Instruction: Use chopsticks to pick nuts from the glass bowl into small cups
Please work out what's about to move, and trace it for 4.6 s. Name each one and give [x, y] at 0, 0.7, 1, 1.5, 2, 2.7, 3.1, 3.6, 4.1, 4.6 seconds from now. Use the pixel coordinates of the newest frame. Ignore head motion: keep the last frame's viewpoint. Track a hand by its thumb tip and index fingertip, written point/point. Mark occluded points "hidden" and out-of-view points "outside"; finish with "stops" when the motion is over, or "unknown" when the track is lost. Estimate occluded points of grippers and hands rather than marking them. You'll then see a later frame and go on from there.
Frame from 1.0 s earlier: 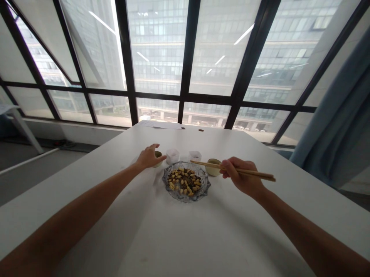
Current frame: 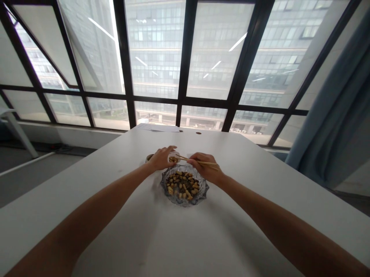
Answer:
pair of wooden chopsticks: [197, 162] [210, 178] [216, 174] [222, 173] [213, 184] [217, 179] [229, 189] [225, 190] [225, 191] [228, 187]
left hand: [175, 164]/[177, 149] [157, 159]/[153, 155] [157, 160]/[154, 156] [157, 160]/[153, 156] [157, 160]/[153, 156] [158, 160]/[154, 157] [160, 166]/[155, 157] [161, 169]/[155, 156] [159, 165]/[152, 155] [179, 162]/[176, 149]
right hand: [188, 159]/[190, 164] [202, 169]/[204, 184] [208, 166]/[207, 176] [211, 164]/[210, 176] [199, 179]/[203, 187] [205, 172]/[206, 183] [224, 179]/[217, 184] [222, 180]/[216, 186] [221, 180]/[214, 187] [225, 177]/[218, 183]

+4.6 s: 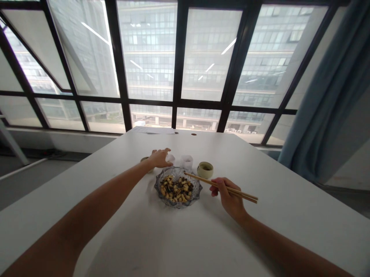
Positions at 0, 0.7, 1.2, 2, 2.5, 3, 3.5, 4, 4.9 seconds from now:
pair of wooden chopsticks: [221, 186] [231, 178] [220, 165] [201, 173] [209, 178] [208, 179] [217, 172] [209, 185] [213, 175]
left hand: [174, 164]/[172, 151] [190, 165]/[196, 149] [192, 166]/[193, 148] [155, 159]/[152, 153] [156, 161]/[148, 155] stops
right hand: [217, 177]/[211, 183] [227, 169]/[220, 174] [211, 158]/[210, 166] [190, 165]/[193, 178] [196, 171]/[198, 183] [201, 165]/[203, 182] [204, 165]/[206, 177] [189, 184]/[202, 195] [203, 168]/[205, 178]

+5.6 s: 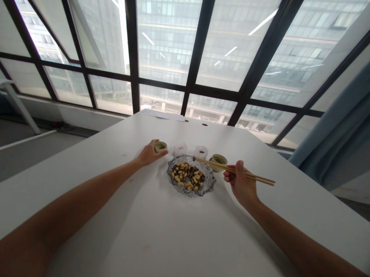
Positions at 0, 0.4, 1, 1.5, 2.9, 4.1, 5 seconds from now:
pair of wooden chopsticks: [234, 171] [231, 190] [234, 175] [239, 188] [257, 165] [255, 164] [261, 174]
small translucent cup: [180, 149] [180, 149] [180, 149] [180, 149] [186, 143] hidden [180, 149]
left hand: [167, 151]/[159, 141] [167, 153]/[160, 141] [167, 153]/[160, 141] [167, 157]/[162, 142] [185, 152]/[191, 137] [199, 156]/[199, 141] [217, 171]/[215, 157]
right hand: [239, 160]/[228, 168] [220, 181]/[217, 183] [230, 166]/[222, 173] [229, 178]/[222, 180] [255, 154]/[243, 160] [252, 155]/[242, 161] [252, 166]/[248, 175]

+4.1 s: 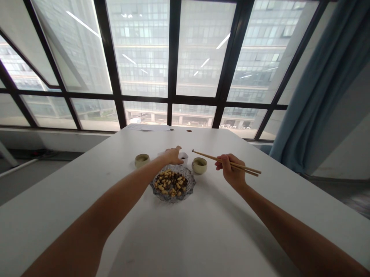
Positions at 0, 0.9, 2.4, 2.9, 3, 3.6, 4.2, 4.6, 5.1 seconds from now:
pair of wooden chopsticks: [227, 162] [233, 169] [194, 171] [207, 171] [209, 174] [205, 185] [207, 182] [207, 180] [215, 168]
left hand: [184, 162]/[182, 147] [202, 174]/[199, 160] [151, 162]/[142, 152] [152, 164]/[142, 155] [152, 164]/[142, 155] [151, 167]/[145, 155] [152, 169]/[149, 154] [152, 167]/[144, 154] [158, 158]/[151, 148]
right hand: [222, 154]/[217, 161] [224, 164]/[225, 172] [183, 167]/[188, 177] [207, 160]/[204, 169] [209, 163]/[204, 171] [199, 181]/[196, 184] [203, 175]/[199, 179] [205, 173]/[200, 177] [216, 158]/[209, 165]

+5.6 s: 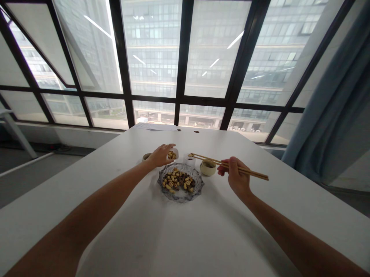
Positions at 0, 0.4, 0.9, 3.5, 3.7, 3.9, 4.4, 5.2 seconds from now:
pair of wooden chopsticks: [229, 166] [221, 162] [216, 157] [214, 183] [219, 172] [217, 170] [215, 189] [240, 161]
left hand: [173, 161]/[176, 146] [174, 161]/[175, 146] [175, 160]/[173, 147] [157, 166]/[152, 156] [157, 165]/[151, 156] [157, 167]/[151, 155] [156, 170]/[152, 155] [191, 162]/[188, 148]
right hand: [231, 157]/[222, 163] [221, 153]/[214, 159] [210, 145]/[206, 159] [201, 179]/[205, 186] [210, 164]/[209, 174] [216, 159]/[210, 169] [205, 186]/[202, 186] [235, 151]/[229, 157]

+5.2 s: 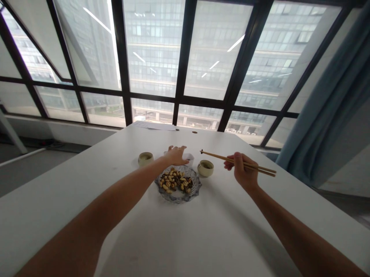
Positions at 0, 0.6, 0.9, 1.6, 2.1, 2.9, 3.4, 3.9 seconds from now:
pair of wooden chopsticks: [238, 162] [236, 164] [230, 164] [203, 168] [206, 180] [209, 179] [208, 179] [213, 168]
left hand: [188, 162]/[186, 148] [189, 163]/[193, 146] [191, 163]/[193, 147] [158, 158]/[155, 147] [154, 161]/[145, 150] [154, 162]/[146, 151] stops
right hand: [233, 153]/[227, 159] [234, 154]/[225, 160] [226, 154]/[219, 162] [194, 159]/[196, 172] [195, 170]/[194, 184] [197, 171]/[199, 183] [197, 172]/[199, 184] [212, 158]/[208, 167]

